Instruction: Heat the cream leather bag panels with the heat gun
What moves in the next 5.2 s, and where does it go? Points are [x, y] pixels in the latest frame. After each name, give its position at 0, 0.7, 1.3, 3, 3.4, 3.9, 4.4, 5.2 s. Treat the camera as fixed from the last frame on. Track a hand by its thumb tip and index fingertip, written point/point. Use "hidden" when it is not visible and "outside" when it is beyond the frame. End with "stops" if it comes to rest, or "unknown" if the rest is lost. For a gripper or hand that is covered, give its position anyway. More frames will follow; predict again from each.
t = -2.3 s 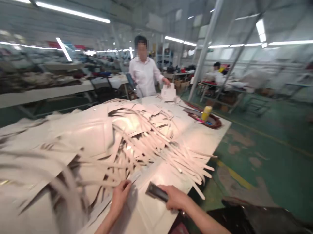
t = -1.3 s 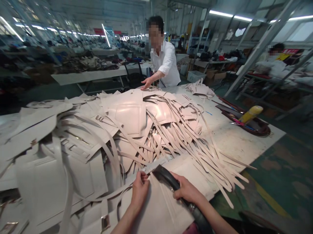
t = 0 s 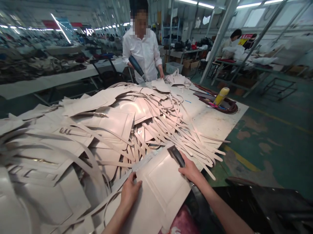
black heat gun with hose: [177, 157] [180, 169] [178, 169] [191, 173] [196, 168] [197, 185] [175, 198] [167, 190]
cream leather bag panel: [156, 192] [161, 194] [158, 185] [155, 185] [153, 190] [152, 195] [153, 196] [141, 164]
left hand: [139, 182]/[137, 174] [170, 159]/[170, 161] [160, 152]/[161, 156] [140, 177]/[136, 175] [140, 179]/[134, 180] [136, 192]/[134, 186] [135, 188]/[133, 187] [124, 166]/[123, 165]
right hand: [182, 170]/[179, 152] [188, 186]/[182, 163] [187, 185]/[181, 163] [197, 194]/[195, 169] [198, 181]/[200, 164] [206, 206]/[199, 179] [187, 218]/[176, 187] [181, 209]/[166, 184]

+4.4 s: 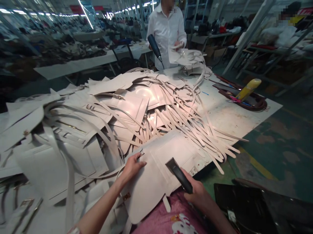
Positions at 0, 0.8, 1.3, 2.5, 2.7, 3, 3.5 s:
black heat gun with hose: [179, 175] [172, 169] [168, 168] [193, 190] [190, 190] [184, 190] [210, 172]
cream leather bag panel: [159, 170] [151, 144] [153, 143] [159, 164] [161, 163] [161, 160] [161, 160]
left hand: [144, 161]/[142, 160] [136, 142]/[135, 141] [137, 143]/[135, 143] [165, 181]/[166, 181] [164, 181]/[166, 182] [163, 178]/[164, 180] [162, 179]/[163, 181]
right hand: [189, 193]/[182, 168] [184, 186]/[172, 164] [179, 184]/[168, 163] [202, 211]/[196, 184] unknown

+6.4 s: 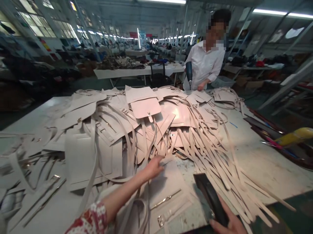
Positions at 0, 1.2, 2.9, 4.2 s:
black heat gun with hose: hidden hidden [224, 201] [208, 176]
cream leather bag panel: [164, 194] [160, 196] hidden [167, 164]
left hand: [160, 164]/[163, 154] [154, 181]/[158, 169] unknown

